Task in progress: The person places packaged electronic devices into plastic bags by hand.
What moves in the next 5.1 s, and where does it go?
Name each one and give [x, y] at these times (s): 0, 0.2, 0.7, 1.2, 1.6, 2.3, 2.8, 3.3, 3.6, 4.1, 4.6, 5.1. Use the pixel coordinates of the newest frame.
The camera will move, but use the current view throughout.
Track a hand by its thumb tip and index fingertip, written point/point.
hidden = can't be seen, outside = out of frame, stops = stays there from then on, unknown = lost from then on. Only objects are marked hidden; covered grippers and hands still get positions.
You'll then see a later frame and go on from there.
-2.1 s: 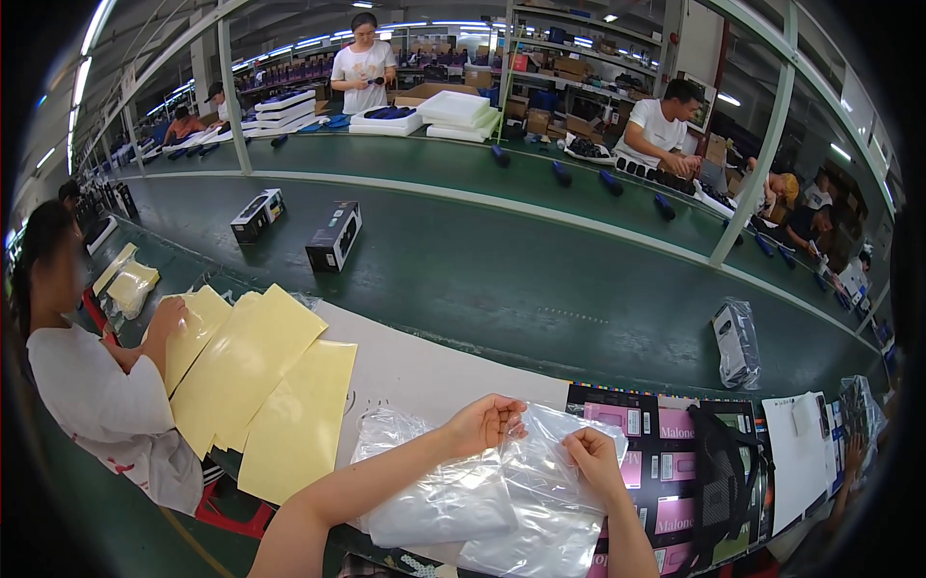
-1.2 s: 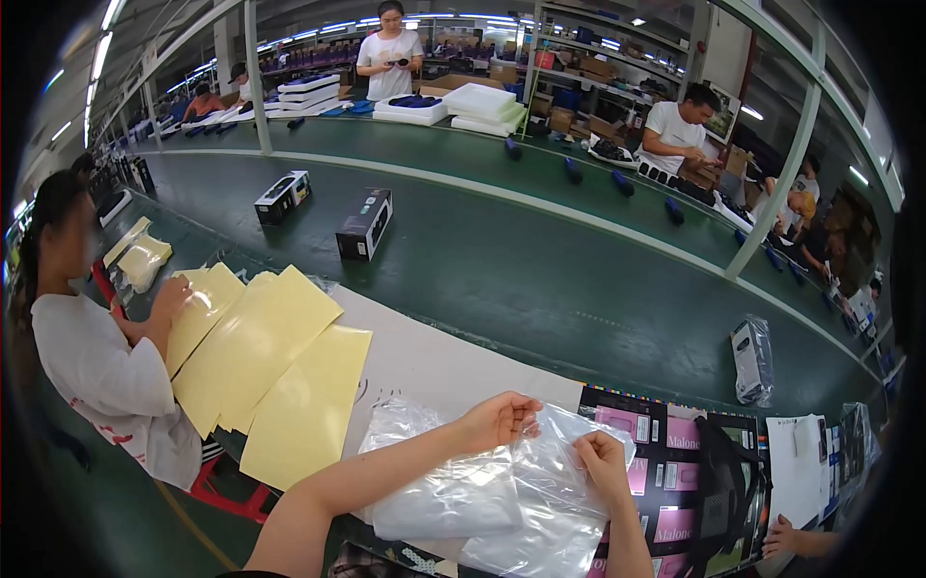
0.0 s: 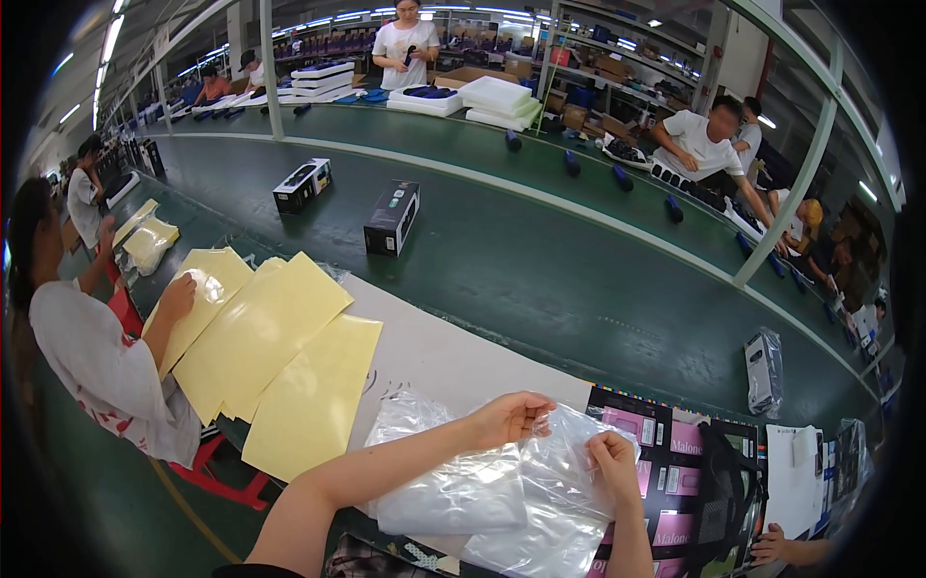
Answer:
black and white product box: [392, 218] [392, 218] [392, 218] [443, 240] [525, 278] [511, 335] [572, 355] [674, 329] [699, 337] stops
clear plastic bag: [557, 480] [546, 465] [380, 302] [419, 293] [490, 322] [502, 349] [560, 366] [671, 329] [697, 336] stops
clear plastic bag: hidden hidden hidden hidden hidden hidden hidden hidden hidden [563, 474] [568, 469] [551, 507]
left hand: [537, 399]/[548, 405] [526, 393]/[532, 394] [365, 249]/[365, 241] [423, 245]/[431, 256] [494, 236]/[506, 233] [492, 285]/[494, 300] [579, 274]/[560, 282] [523, 447]/[527, 440] [514, 435]/[519, 431] stops
right hand: [590, 442]/[586, 447] [583, 432]/[580, 436] [414, 255]/[419, 254] [481, 249]/[476, 253] [561, 256]/[557, 254] [551, 312]/[556, 314] [541, 365]/[585, 347] [675, 326]/[712, 311] [614, 423]/[623, 412] [609, 440]/[618, 437] [620, 435]/[623, 432] [601, 518]/[597, 513]

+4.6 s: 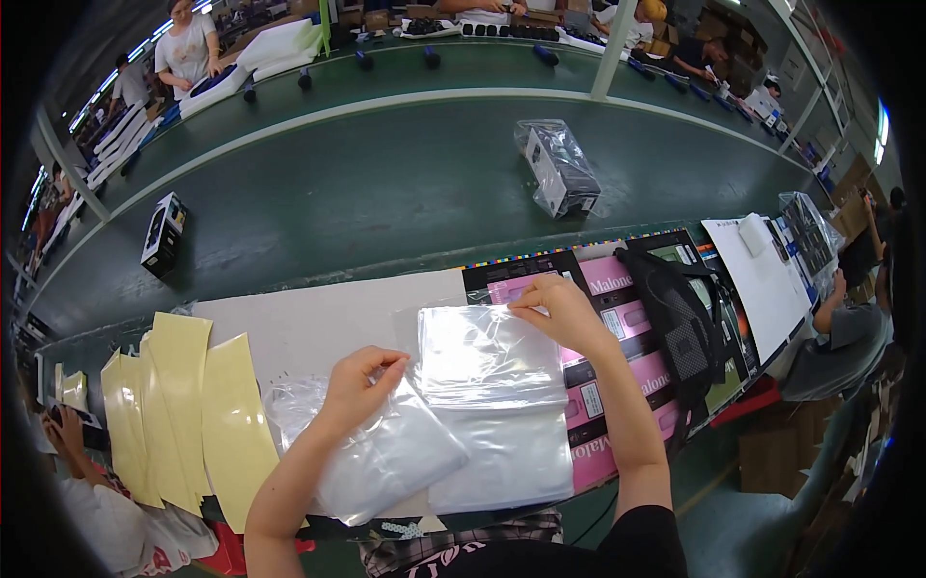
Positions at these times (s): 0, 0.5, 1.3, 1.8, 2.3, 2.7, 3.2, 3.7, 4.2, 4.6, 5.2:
black and white product box: [164, 233] [164, 233] [164, 233] [182, 219] [271, 201] [271, 201] [297, 199] [317, 199] [351, 226] [407, 280] [553, 155]
clear plastic bag: [485, 373] [470, 437] [413, 436] [399, 385] [336, 393] [311, 351] [294, 306] [271, 221] [340, 230] [410, 288] [552, 163]
left hand: [401, 367]/[403, 360] [402, 363]/[404, 359] [203, 261]/[184, 250] [197, 236]/[170, 233] [318, 254]/[350, 280] [274, 259]/[286, 255] [283, 224]/[301, 227] [286, 189]/[297, 178] [325, 233]/[335, 232] [378, 180]/[378, 183] [419, 341]/[418, 321]
right hand: [520, 310]/[523, 305] [526, 433]/[518, 429] [532, 380]/[527, 381] [480, 350]/[475, 346] [374, 313]/[370, 318] [342, 222]/[338, 232] [350, 194]/[348, 205] [361, 147]/[356, 157] [394, 213]/[403, 204] [413, 254]/[422, 248] [541, 158]/[587, 130]

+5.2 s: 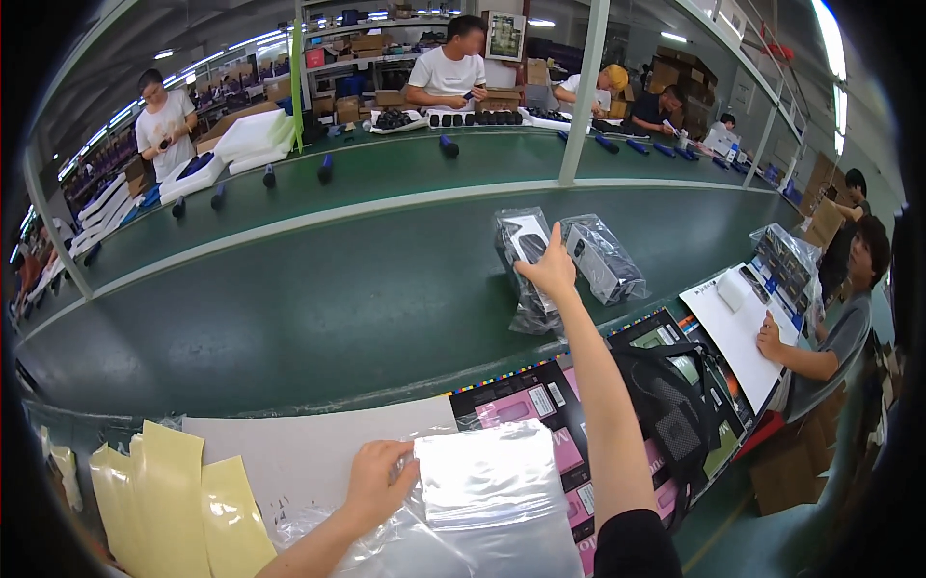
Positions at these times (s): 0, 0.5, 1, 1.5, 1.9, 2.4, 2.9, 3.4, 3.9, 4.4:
black and white product box: [530, 266] [597, 280] stops
clear plastic bag: [530, 272] [597, 285] stops
clear plastic bag: hidden [489, 479] [490, 486] [504, 520] [506, 512] [500, 515] [492, 492] [501, 492] [502, 492] [509, 465]
left hand: [414, 464]/[412, 446] [411, 454]/[411, 442] [406, 448]/[405, 444] [511, 481]/[519, 451] [463, 465]/[469, 459] [469, 444]/[488, 436] [458, 429]/[477, 449] [482, 452]/[492, 446] [470, 436]/[475, 448] [308, 376]/[290, 351]
right hand: [518, 266]/[561, 229] [525, 412]/[527, 395] [527, 425]/[529, 415] [529, 453]/[532, 450] [562, 428]/[552, 439] [561, 423]/[546, 438] [542, 411]/[536, 421] [542, 408]/[535, 423] [542, 413]/[539, 423] [549, 408]/[543, 412]

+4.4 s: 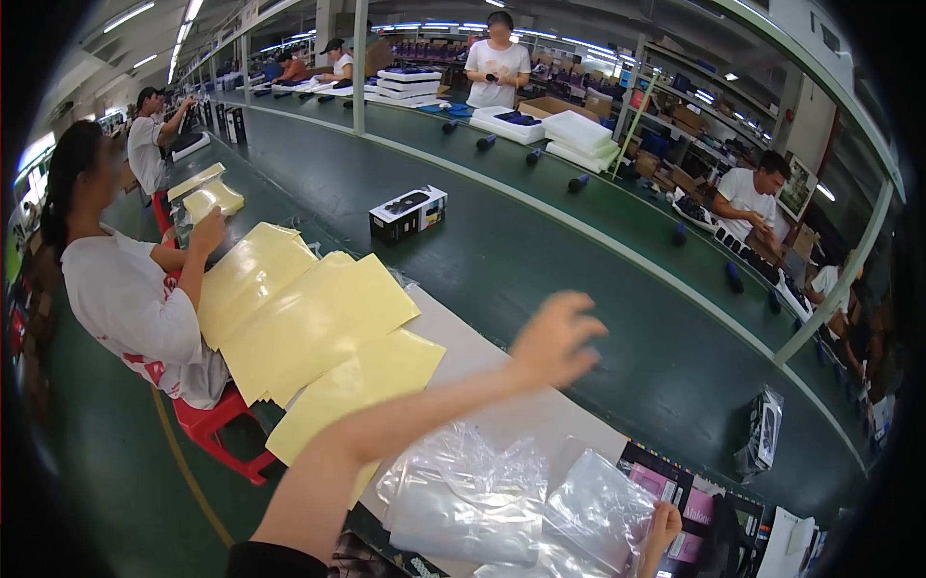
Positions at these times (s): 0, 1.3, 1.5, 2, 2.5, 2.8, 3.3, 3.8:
black and white product box: [408, 214] [408, 214] [408, 214] [408, 214] [408, 214] [609, 341] [608, 325] [606, 366]
clear plastic bag: [596, 523] [594, 501] [590, 510] [555, 439] [545, 439] [592, 404] [625, 302] [613, 361]
left hand: [583, 351]/[591, 326] [621, 375]/[607, 349] [670, 461]/[644, 474] [556, 356]/[553, 360] [555, 337]/[554, 338] [597, 300]/[599, 298] [584, 284]/[589, 283] [581, 327]/[586, 328]
right hand: [661, 505]/[655, 505] [666, 505]/[660, 508] [680, 472]/[669, 478] [610, 366]/[596, 373] [604, 354]/[591, 360] [656, 336]/[641, 340] [645, 307]/[638, 303] [618, 364]/[630, 360]

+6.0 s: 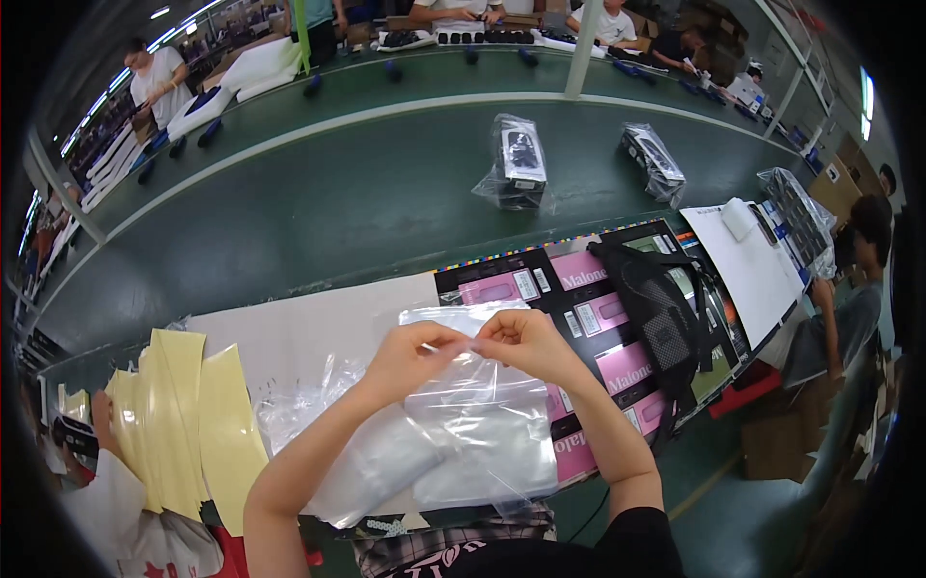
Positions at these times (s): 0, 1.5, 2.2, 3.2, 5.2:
clear plastic bag: [477, 416] [458, 405] [478, 359] [487, 377] [488, 384]
left hand: [462, 351]/[464, 329] [398, 302]/[404, 319] [458, 327]/[452, 327] [464, 342]/[454, 353] unknown
right hand: [482, 343]/[483, 341] [524, 309]/[525, 326] [507, 304]/[512, 319] [504, 308]/[511, 325] [498, 317]/[506, 331]

